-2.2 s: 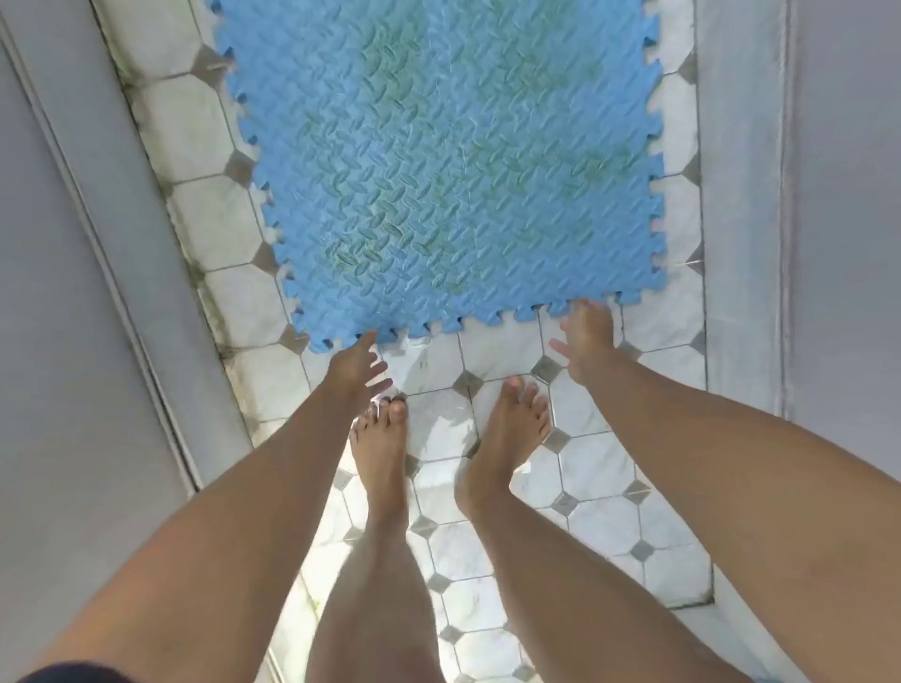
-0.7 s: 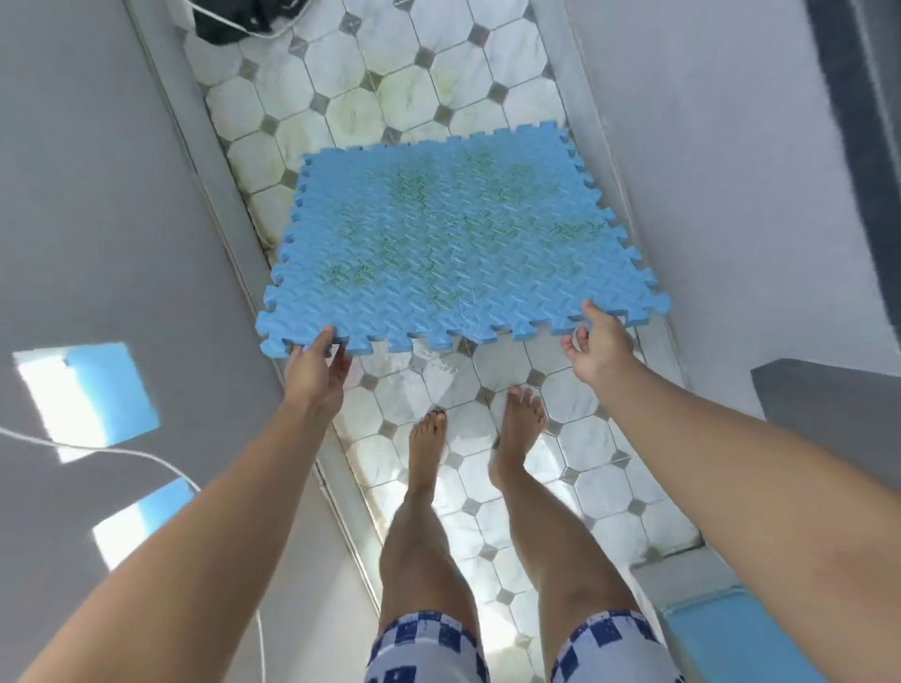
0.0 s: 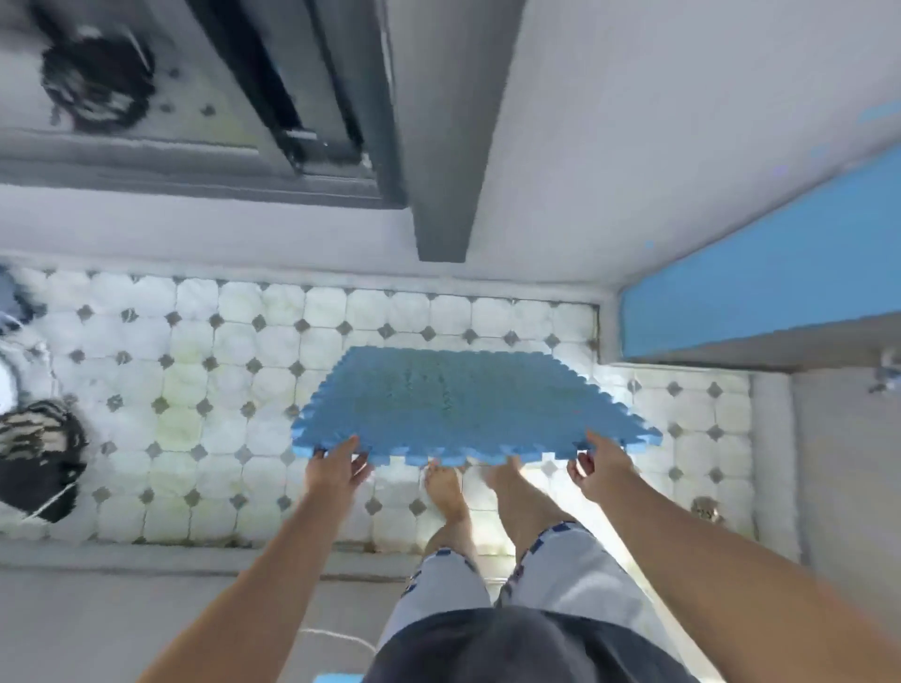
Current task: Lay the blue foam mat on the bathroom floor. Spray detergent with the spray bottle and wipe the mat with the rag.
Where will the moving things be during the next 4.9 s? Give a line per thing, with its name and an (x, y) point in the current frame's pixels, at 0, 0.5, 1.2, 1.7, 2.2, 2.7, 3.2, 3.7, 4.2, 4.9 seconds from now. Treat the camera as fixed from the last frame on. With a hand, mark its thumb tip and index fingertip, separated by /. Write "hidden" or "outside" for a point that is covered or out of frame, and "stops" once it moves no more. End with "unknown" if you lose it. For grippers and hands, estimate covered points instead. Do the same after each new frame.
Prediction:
blue foam mat: (462, 400) (626, 467) (698, 489) (727, 483) (694, 469) (664, 466) stops
pink spray bottle: hidden outside outside outside outside outside outside outside outside (632, 406)
gray and yellow rag: hidden outside outside outside outside outside outside outside outside (748, 524)
left hand: (358, 441)/(347, 432) (627, 419)/(618, 405) (787, 422)/(779, 406) (794, 418)/(787, 403) (736, 411)/(718, 399) (785, 448)/(763, 432) outside outside outside (744, 454)/(731, 449)
right hand: (577, 433)/(584, 436) (765, 628)/(777, 630) (823, 650)/(813, 654) (811, 607)/(789, 620) (723, 581)/(705, 577) (745, 573)/(733, 565) outside outside outside (770, 534)/(760, 534)

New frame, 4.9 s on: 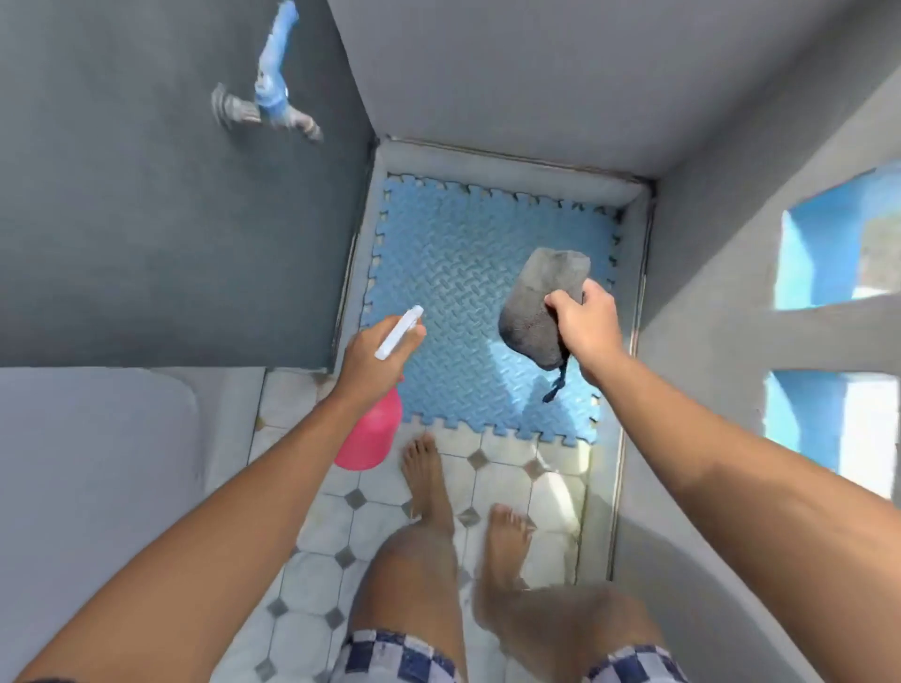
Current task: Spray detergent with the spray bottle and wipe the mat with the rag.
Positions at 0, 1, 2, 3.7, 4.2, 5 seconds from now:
pink spray bottle: (370, 415) (341, 421) (323, 450) hidden (353, 408) (406, 363)
gray and yellow rag: (541, 307) (485, 273) (387, 361) (461, 340) (539, 275) (586, 293)
left hand: (423, 327)/(419, 336) (393, 370)/(380, 378) (357, 385)/(356, 397) unknown
right hand: (552, 300)/(554, 304) (482, 269)/(484, 261) (389, 388)/(382, 372) (468, 365)/(452, 352) (532, 298)/(530, 280) (591, 313)/(586, 295)

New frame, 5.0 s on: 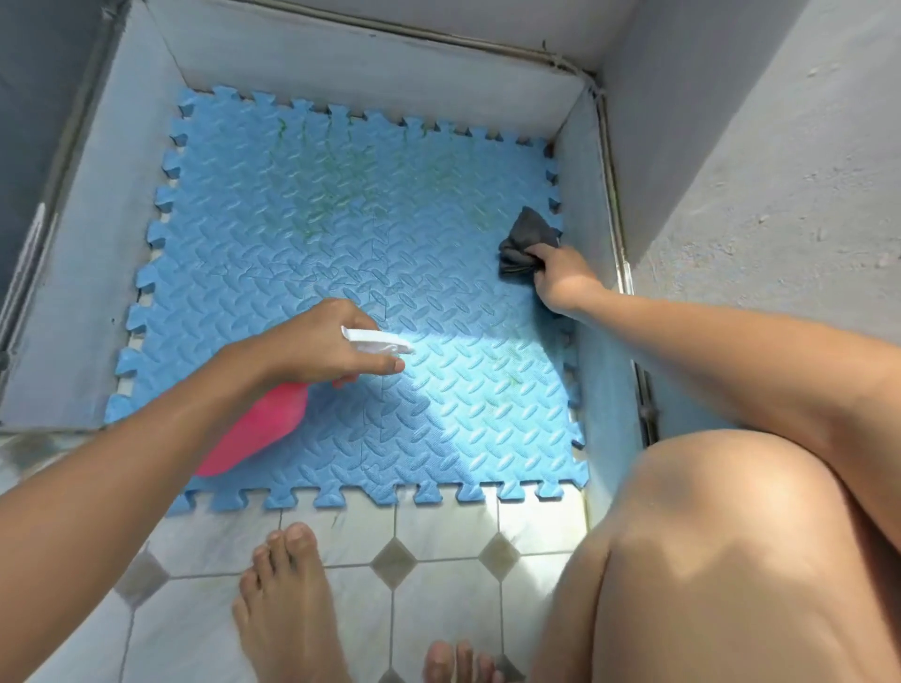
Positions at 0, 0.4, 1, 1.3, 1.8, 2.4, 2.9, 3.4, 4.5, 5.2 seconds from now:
pink spray bottle: (265, 411) (245, 405) (252, 397) (246, 388) (232, 383) (264, 298) (280, 259) (238, 244) (214, 280) (159, 312)
gray and yellow rag: (528, 246) (465, 384) (518, 339) (482, 421) (372, 387) (529, 252) (534, 243) (536, 240) (382, 173) (411, 138)
left hand: (405, 364)/(360, 368) (395, 328)/(355, 343) (391, 318)/(364, 337) (385, 303)/(359, 323) (332, 271)/(320, 284) (359, 195)/(330, 220) (368, 158)/(338, 183) (335, 153)/(306, 185) (306, 186)/(283, 208) (241, 196)/(217, 230)
right hand: (543, 269)/(529, 247) (477, 421)/(472, 405) (524, 361)/(521, 352) (514, 435)/(493, 421) (404, 417)/(384, 405) (519, 236)/(534, 224) (530, 229)/(544, 218) (528, 222)/(538, 217) (384, 202)/(366, 171) (416, 145)/(410, 120)

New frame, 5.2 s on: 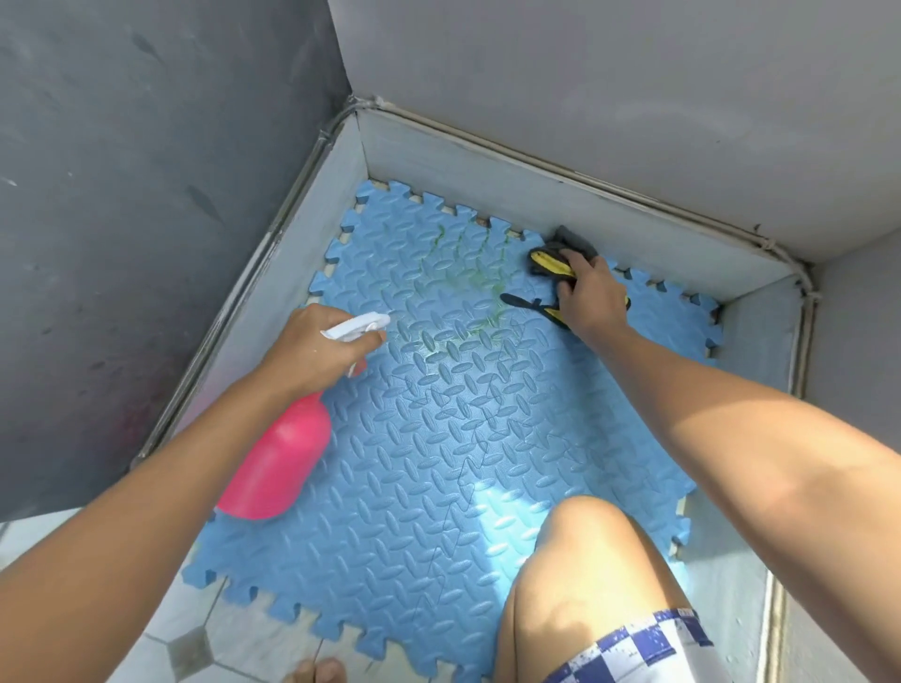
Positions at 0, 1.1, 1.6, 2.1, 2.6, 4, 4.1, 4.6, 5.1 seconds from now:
pink spray bottle: (280, 439) (227, 464) (218, 466) (237, 456) (278, 426) (303, 426) (308, 428) (292, 419) (217, 497)
gray and yellow rag: (563, 270) (459, 225) (360, 363) (362, 326) (453, 315) (646, 306) (572, 313) (568, 268) (379, 257)
left hand: (383, 332)/(352, 359) (312, 327)/(282, 365) (304, 330)/(257, 363) (330, 325)/(289, 355) (385, 316)/(349, 339) (407, 319)/(365, 334) (415, 324)/(368, 338) (381, 292)/(332, 328) (288, 355)/(260, 379)
right hand: (567, 281)/(568, 251) (468, 236)/(470, 219) (385, 382)/(354, 362) (382, 361)/(354, 334) (463, 353)/(442, 322) (632, 341)/(636, 307) (551, 348)/(552, 308) (566, 298)/(569, 266) (377, 289)/(366, 254)

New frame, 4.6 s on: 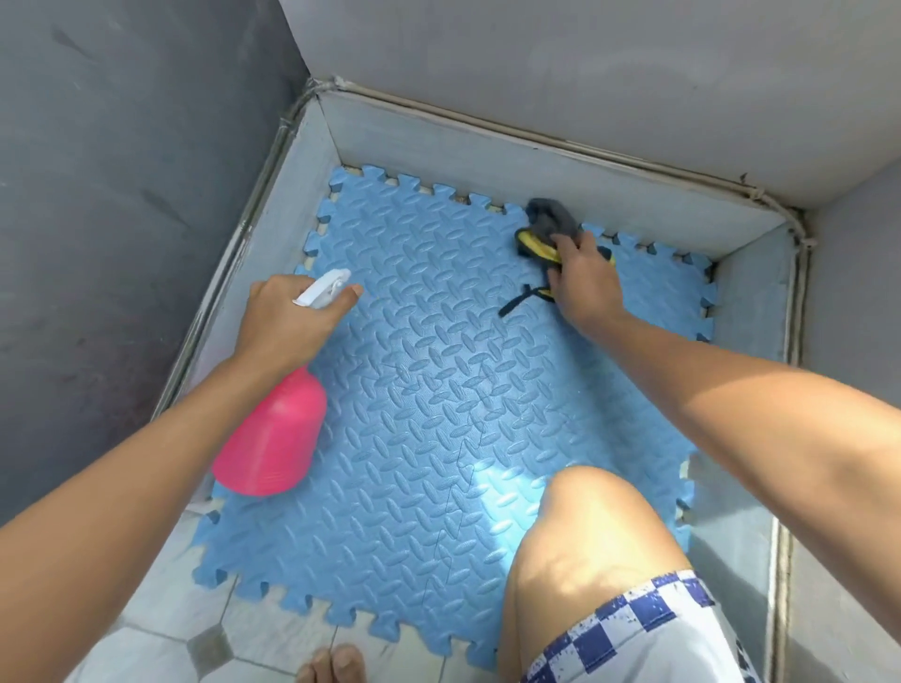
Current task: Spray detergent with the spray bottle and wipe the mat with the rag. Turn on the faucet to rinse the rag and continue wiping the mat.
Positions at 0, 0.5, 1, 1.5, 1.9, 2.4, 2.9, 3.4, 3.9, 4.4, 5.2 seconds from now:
pink spray bottle: (275, 418) (225, 498) (211, 509) (189, 541) outside outside (67, 595) stops
gray and yellow rag: (552, 239) (357, 246) (364, 237) (310, 473) (339, 312) (257, 474) (278, 462) (197, 245) outside outside outside
left hand: (358, 281)/(313, 323) (269, 355)/(245, 381) (225, 373)/(202, 409) (195, 438)/(186, 441) (2, 606)/(9, 590) outside outside unknown
right hand: (553, 270)/(553, 237) (358, 279)/(344, 244) (384, 254)/(362, 228) (348, 488)/(310, 486) (338, 347)/(338, 314) (282, 489)/(252, 472) (296, 485)/(267, 462) (199, 187)/(154, 217) outside outside outside

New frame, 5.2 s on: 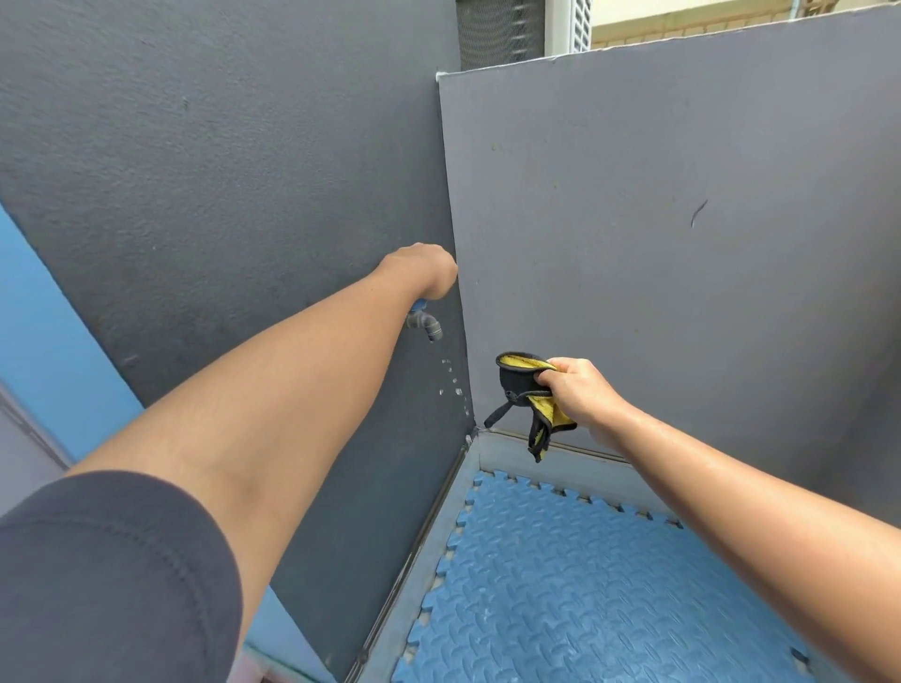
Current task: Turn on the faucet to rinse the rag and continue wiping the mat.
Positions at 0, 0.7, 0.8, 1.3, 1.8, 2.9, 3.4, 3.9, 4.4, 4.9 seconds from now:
gray and yellow rag: (534, 396) (572, 586) (550, 611) (557, 591) (656, 539) outside (727, 579) outside (561, 523) outside
left hand: (432, 272)/(427, 287) (490, 565)/(479, 554) (482, 608)/(471, 593) (474, 626)/(467, 597) (475, 625)/(466, 596) (476, 627)/(466, 597) (477, 626)/(467, 596) outside/(413, 681) stops
right hand: (543, 376)/(530, 385) (573, 571)/(568, 579) (561, 600)/(553, 599) (556, 629)/(548, 593) (618, 539)/(627, 534) outside (720, 588)/(741, 574) outside (555, 536)/(560, 523) outside

